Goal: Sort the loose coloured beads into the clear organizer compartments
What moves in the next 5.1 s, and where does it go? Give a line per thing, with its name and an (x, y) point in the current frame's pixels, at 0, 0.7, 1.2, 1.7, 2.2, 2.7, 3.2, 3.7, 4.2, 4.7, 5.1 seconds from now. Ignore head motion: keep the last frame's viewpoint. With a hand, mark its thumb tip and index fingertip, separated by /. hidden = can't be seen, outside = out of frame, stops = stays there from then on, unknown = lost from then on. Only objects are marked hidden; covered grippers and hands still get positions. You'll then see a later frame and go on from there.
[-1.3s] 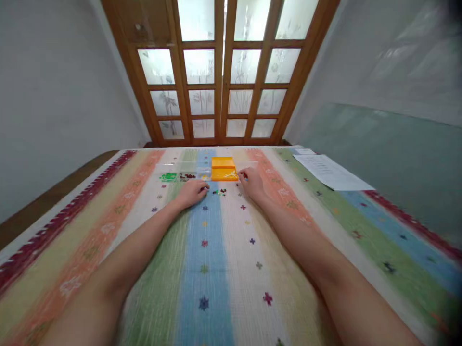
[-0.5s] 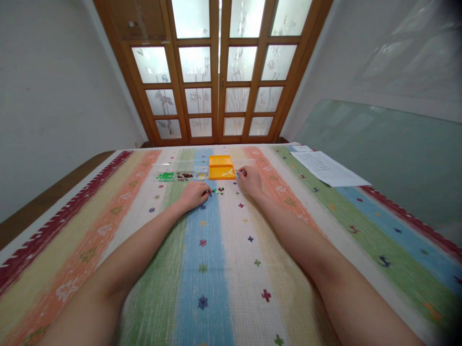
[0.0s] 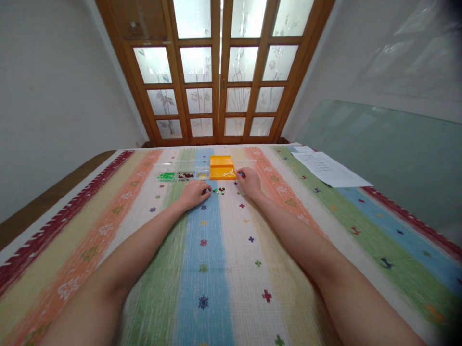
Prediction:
green bead: (212, 190) (174, 173) hidden hidden hidden hidden hidden hidden hidden hidden hidden
left hand: (210, 194)/(211, 193) (179, 171)/(179, 168) (206, 186)/(208, 183) (211, 192)/(213, 193) (203, 183)/(204, 183) (187, 174)/(189, 171) (187, 176)/(189, 169) (190, 177)/(195, 175) (192, 177)/(197, 176) (195, 180)/(200, 179) (197, 181)/(201, 180)
right hand: (238, 174)/(237, 175) (236, 177)/(234, 178) (235, 178)/(234, 180) (234, 178)/(233, 179) (225, 184)/(225, 187) (225, 185)/(225, 188) (224, 187)/(223, 189) (207, 206)/(201, 196) (203, 209)/(197, 198) (204, 205)/(199, 197) (205, 201)/(200, 197)

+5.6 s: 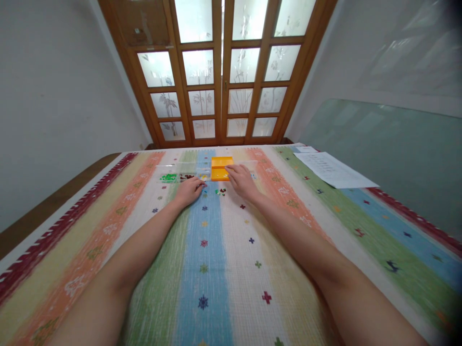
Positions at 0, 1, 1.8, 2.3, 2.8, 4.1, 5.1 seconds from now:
left hand: (203, 186)/(206, 186) (211, 195)/(215, 195) (187, 175)/(187, 175) (173, 174)/(173, 171) (188, 178)/(191, 176) (211, 194)/(218, 191) (203, 187)/(205, 187)
right hand: (230, 176)/(223, 170) (235, 181)/(233, 178) (229, 185)/(227, 183) (230, 184)/(228, 182) (231, 184)/(227, 182) (225, 193)/(218, 195) (223, 194)/(218, 195)

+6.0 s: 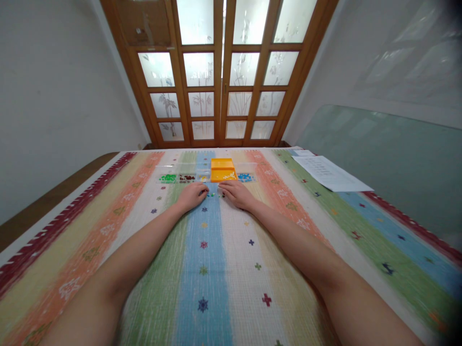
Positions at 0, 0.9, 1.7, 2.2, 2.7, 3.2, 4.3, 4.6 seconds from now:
blue bead: (213, 194) (213, 194) (213, 194) (212, 195) (212, 196) (211, 196) (228, 178) (240, 178)
green bead: hidden hidden hidden (216, 195) (212, 194) (172, 174) (172, 176) hidden
left hand: (207, 193)/(209, 193) (205, 196)/(206, 197) (206, 191)/(206, 193) (214, 200)/(218, 197) (213, 198)/(214, 197) (178, 175)/(177, 175) (176, 176)/(177, 177) (191, 180)/(192, 181)
right hand: (223, 190)/(217, 187) (226, 186)/(223, 181) (222, 201)/(214, 203) (226, 190)/(223, 193) (223, 194)/(219, 195) (219, 202)/(211, 200) (231, 182)/(226, 179) (239, 178)/(237, 174)

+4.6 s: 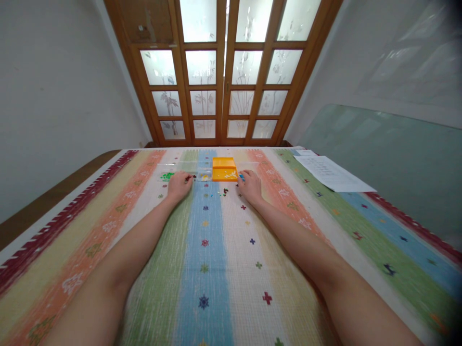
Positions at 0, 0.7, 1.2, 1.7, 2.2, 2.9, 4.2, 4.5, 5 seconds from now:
green bead: (219, 195) (219, 195) (220, 195) (219, 195) (196, 186) (169, 176) hidden hidden hidden
left hand: (192, 178)/(193, 179) (215, 199)/(220, 196) (218, 201)/(224, 200) (217, 199)/(224, 199) (195, 180)/(199, 180) (173, 173)/(176, 173) (222, 199)/(226, 194) (217, 195)/(222, 189) (188, 174)/(192, 173)
right hand: (241, 177)/(238, 173) (227, 188)/(225, 190) (227, 187)/(226, 190) (227, 187)/(226, 190) (228, 192)/(224, 192) (229, 190)/(224, 189) (231, 186)/(227, 186) stops

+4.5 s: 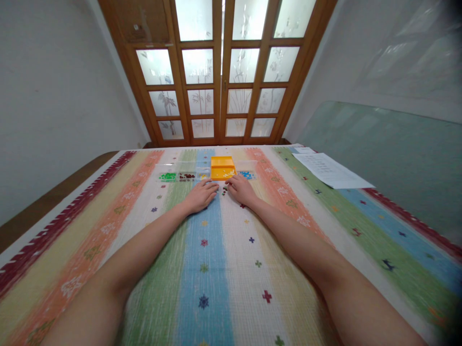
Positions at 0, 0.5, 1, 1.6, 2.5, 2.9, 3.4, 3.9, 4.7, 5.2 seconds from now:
left hand: (216, 194)/(221, 189) (187, 174)/(191, 173) (181, 173)/(185, 175) (203, 183)/(206, 179) (210, 191)/(214, 186) (221, 203)/(226, 192) (223, 206)/(228, 197) (223, 207)/(229, 201) (220, 202)/(226, 198) (222, 206)/(229, 200)
right hand: (229, 186)/(225, 186) (229, 186)/(226, 186) (229, 186)/(226, 186) (223, 193)/(218, 194) (231, 180)/(227, 178) stops

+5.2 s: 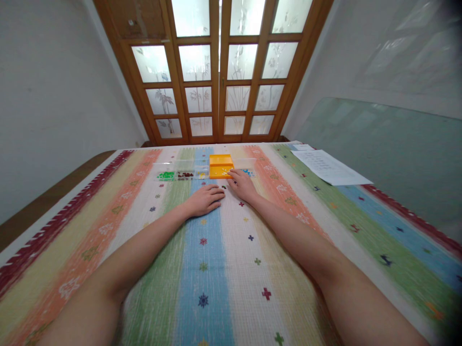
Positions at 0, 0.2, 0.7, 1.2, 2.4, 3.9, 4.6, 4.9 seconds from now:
left hand: (221, 204)/(228, 198) (221, 203)/(227, 198) (220, 201)/(226, 197) (220, 204)/(227, 198) (190, 176)/(193, 175) (210, 193)/(212, 193) (174, 171)/(175, 171) (164, 172)/(165, 171)
right hand: (229, 179)/(226, 174) (229, 179)/(226, 174) (229, 179)/(226, 174) (229, 180)/(226, 174) (228, 180)/(225, 177) (220, 195)/(221, 195) (225, 186)/(222, 188) (228, 186)/(224, 186)

